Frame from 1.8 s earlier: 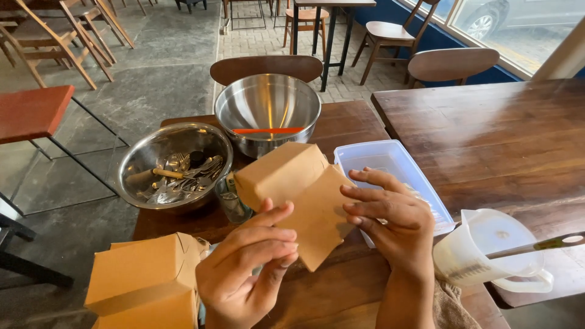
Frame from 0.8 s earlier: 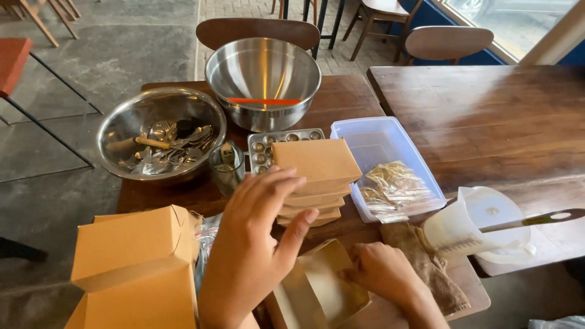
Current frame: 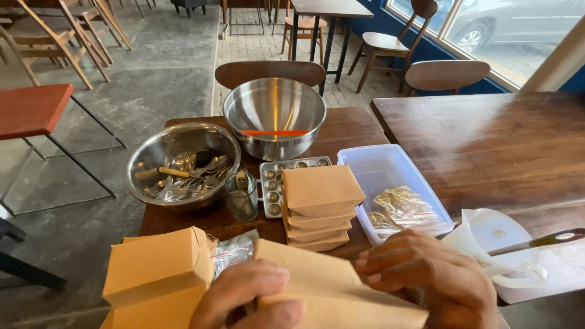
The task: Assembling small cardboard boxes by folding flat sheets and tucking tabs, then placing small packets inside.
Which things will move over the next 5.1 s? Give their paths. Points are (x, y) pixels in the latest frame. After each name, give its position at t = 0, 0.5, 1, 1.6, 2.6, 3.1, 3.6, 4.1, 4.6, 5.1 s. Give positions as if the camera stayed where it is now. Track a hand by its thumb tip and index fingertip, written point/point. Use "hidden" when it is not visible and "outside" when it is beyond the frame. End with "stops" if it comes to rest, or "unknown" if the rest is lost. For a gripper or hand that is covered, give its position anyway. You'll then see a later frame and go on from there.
brown cardboard box: (324, 291) (280, 242) (279, 221) (266, 240) (273, 231) (257, 214) (261, 223) (262, 228) (259, 253) (317, 246)
left hand: (267, 302)/(276, 287) (292, 313)/(280, 311) (271, 277)/(279, 287) (197, 285)/(198, 301) (219, 241)/(211, 247) (227, 270)/(224, 271) (221, 291)/(220, 289) (245, 290)/(248, 284) (232, 295)/(239, 282) (274, 253)/(254, 253)
right hand: outside/(376, 279) (348, 277)/(342, 255) (343, 250)/(341, 234) (323, 241)/(340, 179) (339, 248)/(320, 225) (328, 258)/(315, 232) (340, 263)/(332, 246) (331, 275)/(314, 265) (369, 267)/(331, 217) (364, 253)/(330, 188)

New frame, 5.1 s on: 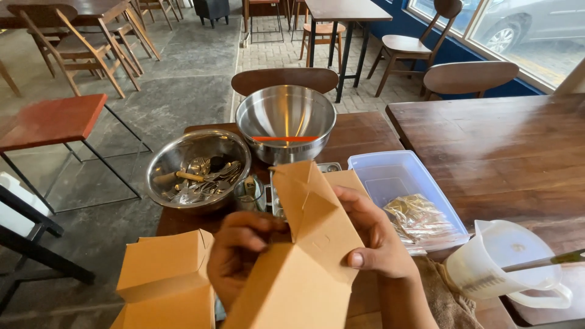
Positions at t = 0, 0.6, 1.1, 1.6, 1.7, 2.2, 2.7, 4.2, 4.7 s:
brown cardboard box: (303, 251) (314, 236) (317, 246) (328, 257) (328, 257) (340, 259) (341, 258) (333, 224) (337, 224)
left hand: (261, 257)/(244, 256) (303, 229)/(344, 217) (319, 245)/(353, 241) (325, 246)/(319, 272) (329, 248)/(328, 270) (334, 244)/(334, 265) (327, 286)/(327, 251) (372, 281)/(368, 250) (368, 273)/(373, 257)
right hand: (352, 261)/(325, 194) (334, 242)/(363, 203) (349, 253)/(352, 229) (366, 260)/(360, 250) (370, 261)/(364, 253) (367, 278)/(362, 265) (372, 324)/(380, 255) (366, 266)/(352, 243) (377, 266)/(356, 240)

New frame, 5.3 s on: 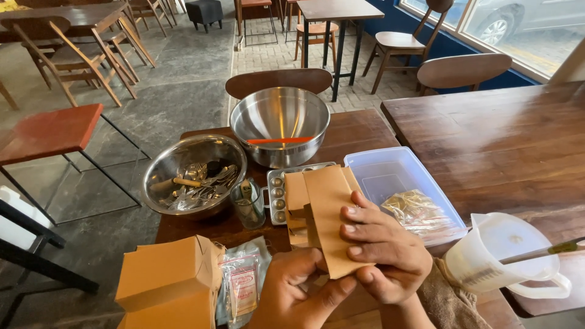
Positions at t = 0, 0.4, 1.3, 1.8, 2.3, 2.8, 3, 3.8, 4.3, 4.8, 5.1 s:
brown cardboard box: (329, 224) (327, 221) (310, 257) (306, 235) (304, 199) (300, 208) (299, 208) (298, 227) (297, 225) (305, 218) (305, 217)
left hand: (349, 277)/(350, 275) (349, 272)/(347, 268) (302, 262)/(320, 244) (349, 282)/(344, 252) (333, 263)/(340, 249) (324, 274)/(336, 275) (322, 274)/(332, 263) (335, 277)/(346, 260) (345, 280)/(323, 262) (333, 275)/(318, 263) (374, 313)/(373, 294)
right hand: (363, 274)/(350, 252) (358, 274)/(347, 258) (346, 306)/(312, 314) (352, 288)/(353, 255) (345, 262)/(344, 240) (339, 279)/(334, 262) (342, 279)/(336, 260) (337, 275)/(328, 249) (338, 270)/(332, 254) (351, 283)/(344, 275) (398, 265)/(357, 162)

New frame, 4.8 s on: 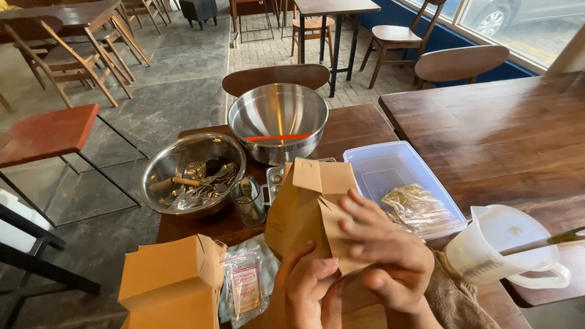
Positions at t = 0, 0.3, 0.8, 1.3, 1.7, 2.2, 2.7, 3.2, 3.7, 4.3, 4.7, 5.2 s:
brown cardboard box: (306, 215) (306, 214) (350, 184) (323, 180) (334, 217) (318, 215) (303, 213) (294, 204) (318, 196) (328, 192) (329, 194) (342, 207)
small clear plastic packet: hidden hidden hidden hidden hidden hidden (404, 200) (391, 198) (433, 196) (339, 224) (349, 231) (345, 252)
left hand: (334, 271)/(320, 259) (376, 307)/(375, 289) (216, 229)/(227, 203) (307, 246)/(263, 165) (319, 292)/(300, 191) (308, 289)/(283, 194) (296, 289)/(265, 193) (287, 268)/(256, 185) (307, 253)/(284, 185) (372, 279)/(299, 198) (344, 292)/(292, 197) (332, 297)/(303, 198)
right hand: (353, 279)/(345, 271) (400, 259)/(357, 159) (401, 216)/(400, 153) (416, 191)/(387, 166) (392, 235)/(390, 221) (386, 225)/(401, 237) (388, 233)/(386, 223) (397, 185)/(406, 198) (444, 181)/(442, 194) (361, 200)/(369, 209) (382, 196)/(388, 192) (402, 167)/(374, 149)

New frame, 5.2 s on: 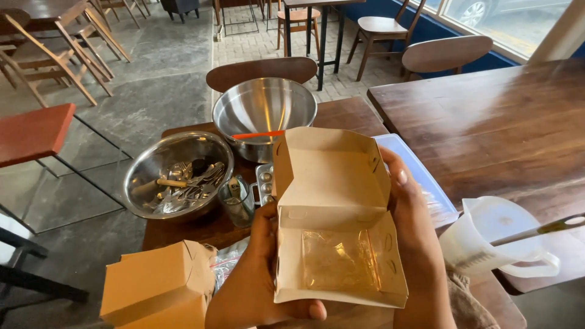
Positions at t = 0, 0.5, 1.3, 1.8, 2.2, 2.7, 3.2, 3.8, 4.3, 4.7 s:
brown cardboard box: (334, 212) (319, 176) (303, 162) (301, 167) (349, 179) (315, 184) (311, 180) (312, 201) (325, 204) (303, 203)
small clear plastic packet: (338, 260) (301, 210) (285, 196) (280, 198) hidden hidden hidden hidden hidden hidden
left hand: (326, 314)/(292, 203) (281, 211)/(261, 173) (259, 198)/(276, 168) (253, 212)/(260, 176) (331, 230)/(306, 188) (270, 222)/(265, 194) (299, 218)/(254, 184) (314, 241)/(250, 193) (331, 239)/(267, 184) (309, 224)/(243, 185)
right hand: (396, 169)/(366, 148) (372, 178)/(373, 141) (353, 202)/(382, 142) (348, 212)/(387, 148) (365, 192)/(421, 144) (362, 220)/(394, 165) (358, 233)/(363, 180) (361, 235)/(386, 174) (371, 243)/(382, 178) (344, 265)/(351, 205)

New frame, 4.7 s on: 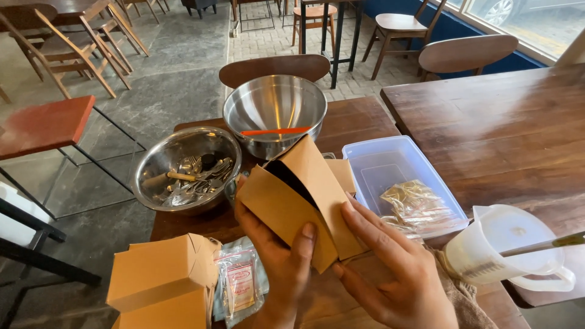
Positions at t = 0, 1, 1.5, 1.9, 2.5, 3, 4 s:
brown cardboard box: (302, 203) (328, 209) (320, 213) (320, 212) (325, 214) (320, 232) (245, 237)
left hand: (306, 225)/(243, 182) (317, 231)/(319, 215) (312, 234)/(318, 234) (319, 233)/(321, 231) (314, 237)/(319, 242) (293, 235)/(289, 223) (205, 272)/(186, 245)
right hand: (340, 267)/(350, 208) (354, 226)/(368, 190) (349, 229)/(359, 193) (351, 230)/(362, 192) (360, 229)/(371, 190) (337, 273)/(359, 199) (310, 279)/(333, 183)

